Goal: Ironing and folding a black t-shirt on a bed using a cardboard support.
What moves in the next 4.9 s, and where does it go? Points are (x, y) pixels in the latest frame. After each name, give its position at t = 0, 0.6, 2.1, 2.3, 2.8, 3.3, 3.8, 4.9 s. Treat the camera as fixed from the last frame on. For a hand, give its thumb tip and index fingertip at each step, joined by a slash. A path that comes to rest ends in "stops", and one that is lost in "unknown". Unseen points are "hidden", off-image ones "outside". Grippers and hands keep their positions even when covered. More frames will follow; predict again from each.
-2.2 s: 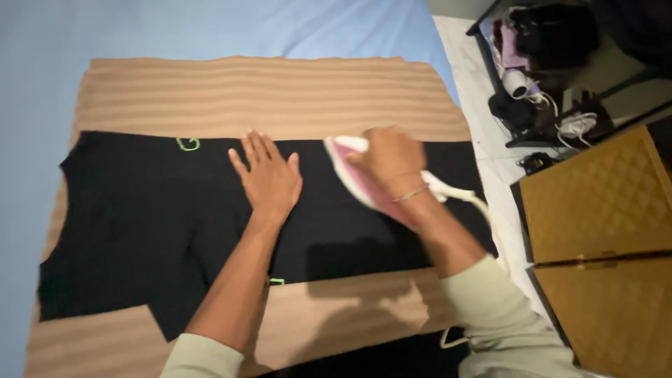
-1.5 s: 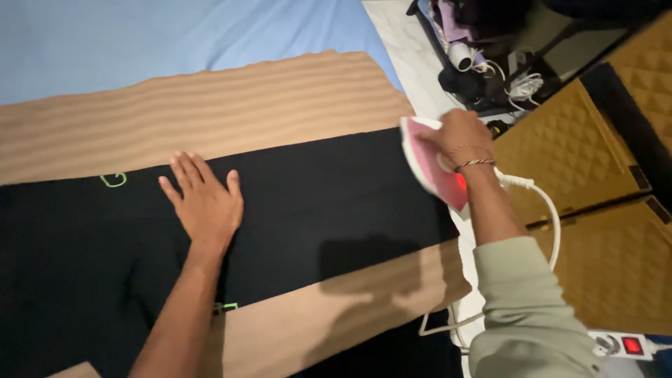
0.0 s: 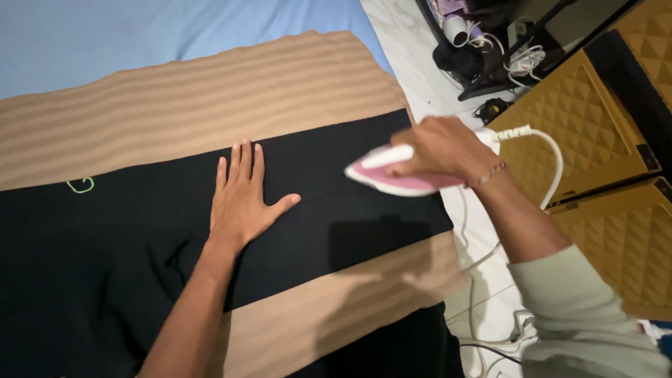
pink and white iron: (418, 168) (414, 167) (469, 185) (465, 186) (449, 192) stops
black t-shirt with green print: (200, 239) (200, 239) (200, 239) (200, 239) (200, 239) (215, 229) (230, 220) (222, 219)
left hand: (298, 196)/(255, 146) (282, 159)/(263, 135) (426, 242)/(426, 198) (425, 244)/(426, 206) (273, 227)/(275, 212) (74, 225)/(98, 211) outside/(80, 213) (28, 231)/(5, 217)
right hand: (393, 176)/(399, 157) (385, 175)/(394, 157) (474, 181)/(474, 189) (468, 186)/(472, 187) (477, 197)/(496, 181) (188, 289)/(154, 289) (168, 169)/(173, 172) (182, 188)/(189, 161)

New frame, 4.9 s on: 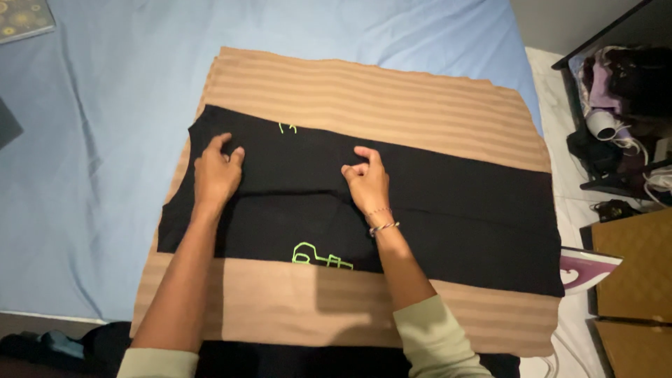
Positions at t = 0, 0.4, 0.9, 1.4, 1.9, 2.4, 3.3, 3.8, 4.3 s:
black t-shirt with green print: (355, 206) (358, 210) (358, 210) (341, 211) (333, 213) (318, 203) (282, 204) (283, 191) (365, 222)
left hand: (241, 152)/(229, 137) (239, 169)/(208, 147) (284, 181)/(264, 157) (524, 267)/(527, 229) (526, 238)/(511, 215) (442, 172)/(472, 168) (228, 157)/(219, 149) (194, 161)/(199, 145) (298, 144)/(297, 170)
right hand: (345, 168)/(358, 150) (352, 183)/(349, 171) (425, 200)/(428, 184) (543, 293)/(569, 285) (539, 256)/(541, 248) (472, 185)/(478, 168) (380, 177)/(380, 168) (360, 178)/(380, 178) (470, 221)/(478, 230)

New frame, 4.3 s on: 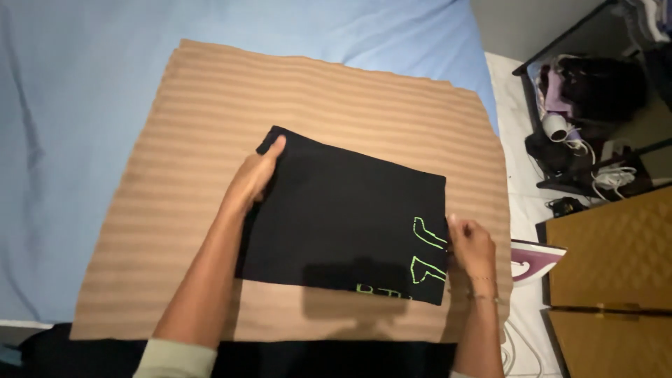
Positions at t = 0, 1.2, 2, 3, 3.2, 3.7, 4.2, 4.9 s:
black t-shirt with green print: (349, 223) (357, 224) (355, 229) (371, 214) (369, 219) stops
left hand: (283, 143)/(281, 170) (284, 219)/(259, 188) (345, 205)/(340, 176) (317, 125)/(304, 113) (347, 167)/(337, 147) (345, 178)/(336, 153) (478, 256)/(478, 226) (442, 322)/(460, 299)
right hand: (449, 222)/(456, 230) (442, 245)/(451, 246) (415, 209)/(432, 191) (474, 168)/(483, 160) (419, 183)/(434, 167) (435, 206)/(465, 196) (456, 264)/(471, 246) (546, 271)/(554, 279)

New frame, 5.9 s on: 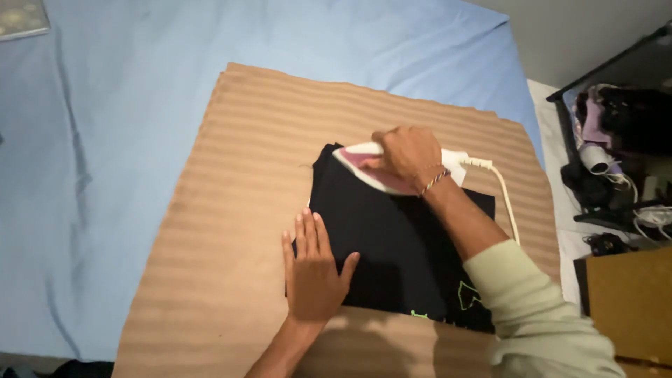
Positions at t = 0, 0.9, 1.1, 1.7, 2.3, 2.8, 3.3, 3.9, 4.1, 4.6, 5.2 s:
pink and white iron: (397, 170) (385, 205) (371, 203) (360, 249) (405, 243) (442, 251) (470, 290) (428, 207) (460, 193) (456, 211) (484, 262)
left hand: (354, 253)/(312, 217) (303, 264)/(282, 232) (295, 270)/(276, 238) (264, 261)/(257, 236) (279, 217)/(284, 197) (350, 195)/(340, 162) (350, 192)/(336, 159) (341, 184)/(331, 157) (340, 183)/(331, 158) (355, 184)/(347, 158) (380, 200)/(371, 169)
right hand: (362, 168)/(380, 148) (348, 210)/(363, 186) (334, 208)/(353, 186) (324, 252)/(341, 229) (366, 241)/(386, 224) (405, 251)/(419, 231) (431, 294)/(436, 266) (394, 204)/(408, 184) (423, 180)/(446, 168) (422, 198)/(443, 186) (455, 235)/(480, 230)

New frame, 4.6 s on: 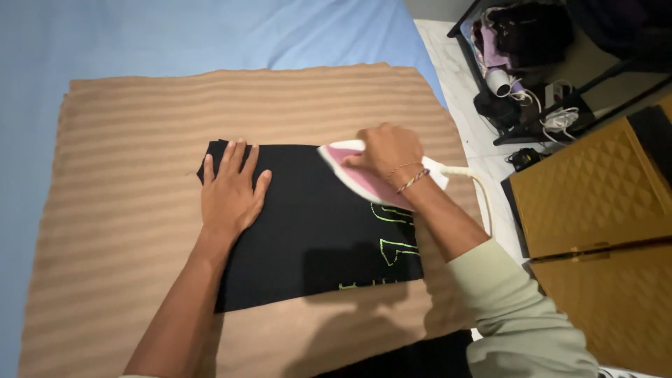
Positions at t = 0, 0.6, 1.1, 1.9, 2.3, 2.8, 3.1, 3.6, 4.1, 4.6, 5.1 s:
pink and white iron: (378, 173) (413, 217) (426, 241) (482, 187) (462, 121) (459, 125) (442, 125) stops
black t-shirt with green print: (310, 223) (310, 223) (310, 223) (310, 223) (310, 223) (310, 223) (310, 223) (298, 221) (271, 152) (263, 211) (270, 207)
left hand: (269, 173)/(255, 147) (301, 183)/(284, 152) (295, 179)/(281, 154) (291, 174)/(274, 150) (289, 172)/(272, 148) (263, 165)/(256, 149) (218, 155)/(185, 149) (216, 149)/(199, 140) (115, 168)/(123, 157) (251, 219)/(253, 200) (182, 234)/(153, 205)
right hand: (343, 169)/(363, 150) (383, 199)/(407, 185) (392, 240)/(404, 215) (475, 163)/(496, 167) (475, 120)/(476, 125) (460, 131)/(488, 127) (461, 166)/(485, 159) (379, 172)/(381, 160) (434, 190)/(422, 180) (326, 227)/(347, 202) (430, 159)/(473, 146)

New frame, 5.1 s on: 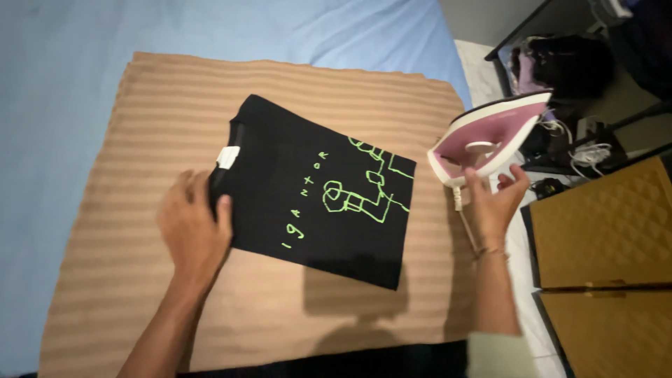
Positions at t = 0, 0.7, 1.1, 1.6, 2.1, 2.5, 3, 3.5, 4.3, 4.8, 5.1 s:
pink and white iron: (486, 140) (354, 185) (252, 214) (279, 211) (316, 168) (304, 141) (319, 108) (385, 162) (429, 185) (374, 252) (386, 261)
black t-shirt with green print: (315, 192) (301, 197) (316, 191) stops
left hand: (234, 202)/(214, 171) (191, 224)/(190, 234) (123, 226)/(128, 229) (98, 234)/(106, 237) (195, 184)/(185, 173) (255, 176)/(227, 152) (262, 178)/(233, 151) (259, 182)/(228, 156) (294, 147)/(284, 121) (290, 145)/(281, 118) (285, 151)/(281, 123)
right hand: (469, 173)/(512, 167) (339, 165)/(347, 154) (211, 209)/(229, 193) (237, 206)/(254, 189) (281, 155)/(299, 145) (274, 126)/(291, 114) (288, 91)/(303, 76) (355, 154)/(368, 145) (407, 160)/(423, 159) (342, 251)/(350, 235) (356, 262)/(361, 247)

